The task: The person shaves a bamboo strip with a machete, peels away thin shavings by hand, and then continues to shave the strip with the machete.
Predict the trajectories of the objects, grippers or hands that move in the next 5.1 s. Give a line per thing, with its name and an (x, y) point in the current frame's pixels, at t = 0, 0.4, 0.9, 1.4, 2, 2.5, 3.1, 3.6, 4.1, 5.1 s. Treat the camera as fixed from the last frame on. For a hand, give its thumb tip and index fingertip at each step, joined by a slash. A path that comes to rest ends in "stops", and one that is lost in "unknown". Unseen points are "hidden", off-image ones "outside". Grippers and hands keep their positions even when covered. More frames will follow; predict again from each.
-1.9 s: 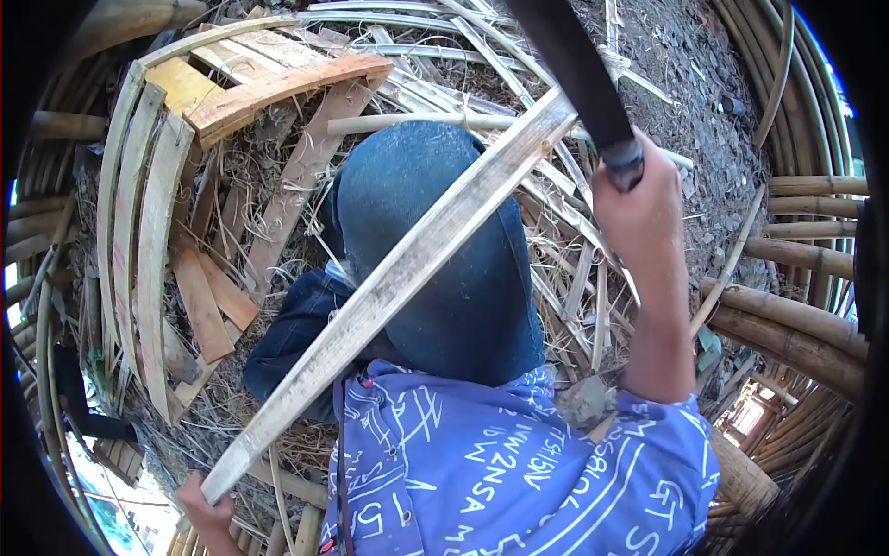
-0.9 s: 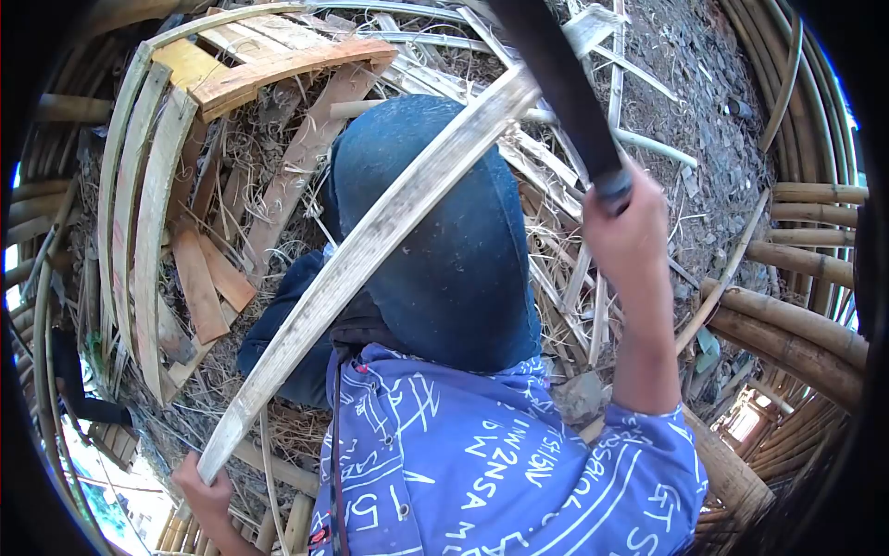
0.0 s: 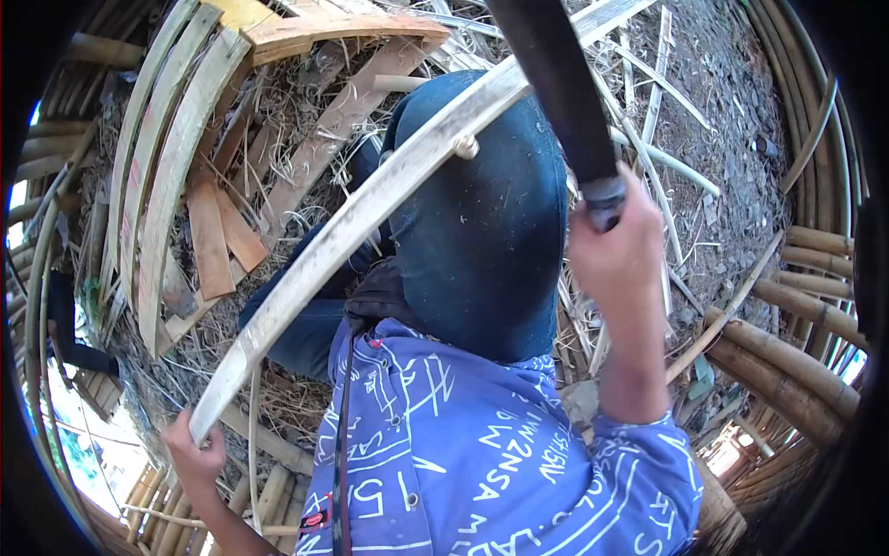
machete: (572, 111) (488, 121) (478, 43) outside outside outside (726, 56) (741, 136) (752, 195) outside
pale bamboo strip: (382, 195) (399, 202) (364, 132) (139, 109) (110, 224) (156, 147) (201, 20) hidden hidden hidden
left hand: (209, 427)/(185, 406) (213, 423)/(193, 410) (216, 416)/(200, 411) (167, 378)/(170, 386) (99, 278)/(91, 280) (142, 215)/(126, 216) outside outside outside (174, 469)/(167, 453)
right hand: (584, 210)/(590, 186) (572, 225)/(577, 193) (579, 210)/(580, 167) (542, 164)/(559, 116) (542, 126)/(561, 62) (535, 126)/(546, 67) (601, 141)/(608, 87) (686, 141)/(683, 119) (678, 183)/(687, 165) outside

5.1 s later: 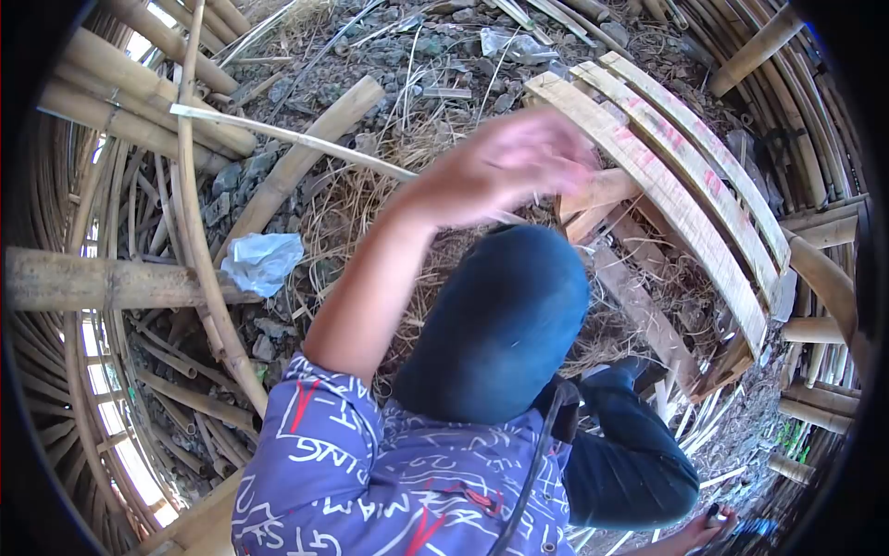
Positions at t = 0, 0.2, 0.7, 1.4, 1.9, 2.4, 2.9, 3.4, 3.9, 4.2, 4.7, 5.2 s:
machete: (743, 525) (745, 499) (726, 485) (706, 501) (706, 501) (710, 497) (707, 493) (703, 514) (683, 552) (687, 545) outside outside
bamboo strip with a knot: (340, 153) (340, 153) (364, 166) (370, 113) (324, 127) (303, 99) (466, 41) (722, 343) (706, 471) (677, 489) (639, 456) (639, 452)
left hand: (577, 184)/(586, 171) (479, 169)/(475, 167) (430, 189)/(430, 188) (455, 146)/(440, 125) (439, 118)/(431, 109) (405, 38)/(393, 40) outside/(589, 35) (739, 401)/(719, 371) (707, 508)/(700, 486) (668, 517)/(666, 491) (652, 442)/(635, 424) (668, 456)/(651, 441)
right hand: (728, 510)/(728, 507) (736, 488)/(736, 484) (733, 472)/(733, 469) (717, 495)/(715, 495) (716, 495)/(714, 496) (719, 493)/(717, 492) (721, 488)/(719, 486) (711, 507)/(708, 506) (703, 553)/(703, 541) (709, 543)/(700, 542) (704, 550)/(700, 549) (680, 534)/(679, 545)

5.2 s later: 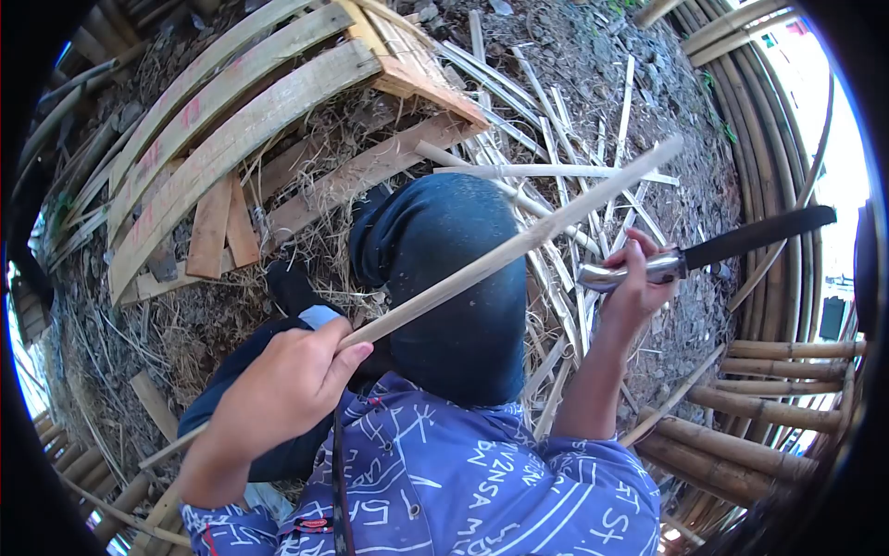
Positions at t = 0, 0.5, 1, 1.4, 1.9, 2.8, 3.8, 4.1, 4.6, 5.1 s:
machete: (711, 252) (666, 149) (613, 147) (626, 144) (621, 142) (624, 152) (601, 165) (591, 162) (590, 157) (580, 163)
bamboo strip with a knot: (438, 295) (459, 277) (463, 268) (462, 268) (462, 270) (454, 268) (446, 263) (445, 262) (445, 259) (437, 280)
left hand: (368, 341)/(344, 354) (360, 365)/(335, 381) (367, 369)/(340, 387) (364, 365)/(335, 385) (361, 368)/(330, 383) (350, 374)/(319, 389) (353, 372)/(321, 385) unknown
right hand: (635, 235)/(657, 235) (623, 221)/(630, 215) (614, 234)/(616, 220) (619, 217)/(623, 212) (620, 213)/(618, 195) (615, 224)/(617, 202) (598, 247)/(599, 230) (600, 238)/(599, 216) (599, 232)/(594, 214) (596, 235)/(599, 227)

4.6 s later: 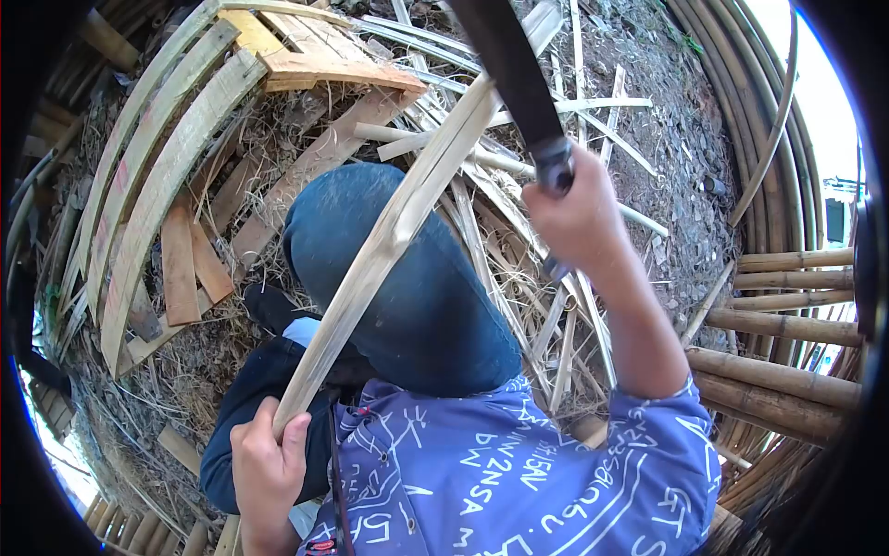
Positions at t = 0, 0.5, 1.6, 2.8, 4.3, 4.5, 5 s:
machete: (525, 90) (512, 101) (557, 106) (515, 140) (490, 143) (464, 164) (455, 171)
bamboo strip with a knot: (382, 253) (379, 278) (396, 264) (391, 258) (369, 246) stops
left hand: (307, 410)/(283, 423) (303, 417)/(283, 436) (310, 407)/(291, 424) (313, 398)/(302, 416) (313, 389)/(307, 396) (316, 388)/(309, 395) (315, 391)/(308, 406)
right hand: (557, 178)/(547, 157) (554, 182)/(555, 171) (567, 195)/(564, 178) (562, 224)/(555, 207) (534, 242)/(542, 220) (521, 250)/(529, 235) (509, 252)/(515, 218)

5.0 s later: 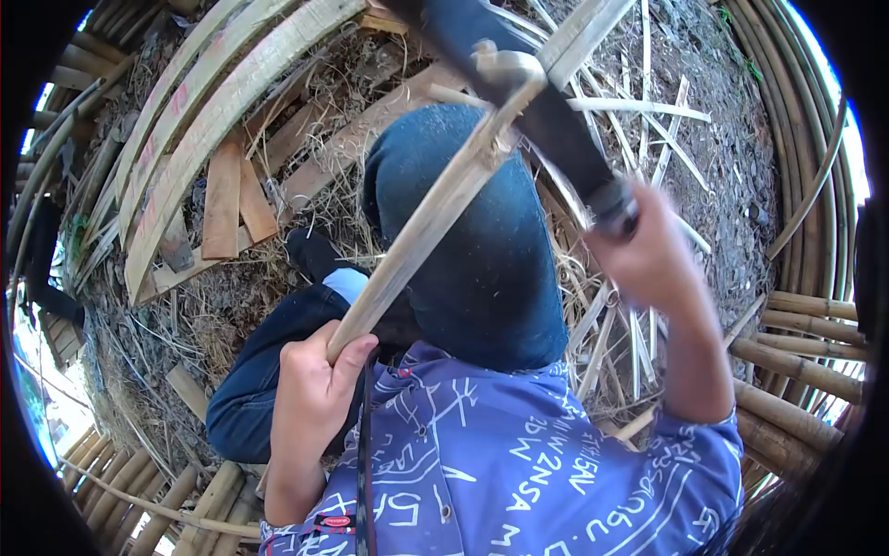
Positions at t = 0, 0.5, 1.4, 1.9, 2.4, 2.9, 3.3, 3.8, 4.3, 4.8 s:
machete: (556, 128) (553, 126) (581, 80) outside (676, 21) (618, 27) (618, 48) (621, 64) (608, 61) (622, 74)
bamboo strip with a knot: (456, 188) (453, 187) (362, 177) (323, 173) (468, 198) (441, 192) (442, 185) (446, 185) (442, 188) (449, 195)
left hand: (373, 331)/(357, 349) (378, 334)/(366, 346) (297, 380)/(294, 389) (254, 378)/(254, 387) (302, 327)/(300, 364) (281, 327)/(278, 367) (295, 333)/(286, 371) (304, 335)/(296, 373) (295, 336)/(285, 378) (299, 334)/(287, 378)
right hand: (597, 215)/(606, 183) (589, 218)/(586, 185) (541, 257)/(564, 251) (553, 192)/(572, 178) (637, 131)/(639, 119) (611, 121)/(613, 116) (606, 134)/(610, 136) (595, 149)/(603, 160) (610, 146)/(614, 154) (621, 142)/(624, 146)

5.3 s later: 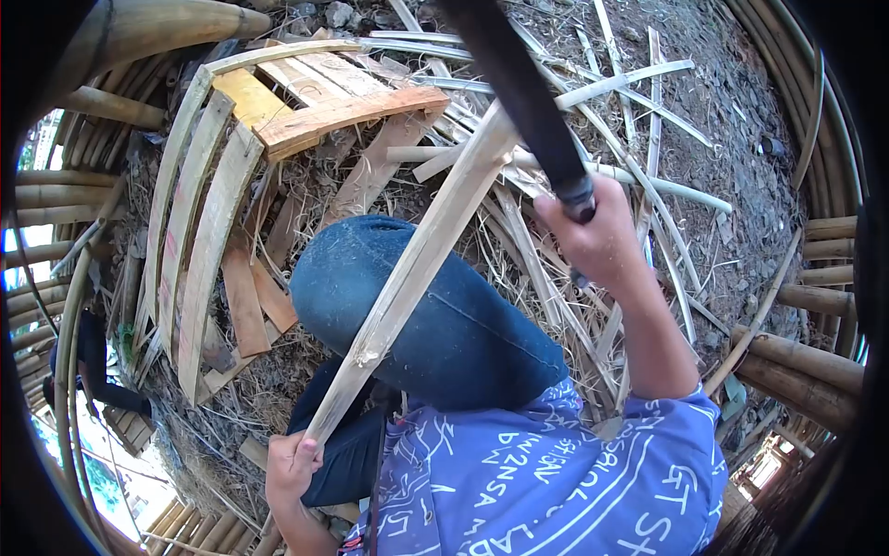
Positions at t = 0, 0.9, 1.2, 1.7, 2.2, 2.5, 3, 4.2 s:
machete: (535, 114) (491, 134) (499, 119) (486, 115) (460, 133) (474, 113) (465, 139) (452, 169)
bamboo strip with a knot: (410, 278) (398, 284) (393, 286) (379, 279) (379, 282) (375, 280) (372, 278) (361, 275)
left hand: (311, 432)/(316, 458) (319, 424)/(332, 453) (319, 423)/(334, 455) (311, 420)/(324, 453) (308, 421)/(320, 451) (307, 421)/(319, 454) (307, 423)/(320, 457) (302, 415)/(316, 451)
right hand: (536, 207)/(548, 212) (506, 247)/(512, 241) (506, 234)/(514, 228) (501, 230)/(513, 233) (484, 228)/(491, 222) (486, 214)/(494, 208) (473, 228)/(497, 238) (489, 250)/(498, 249)

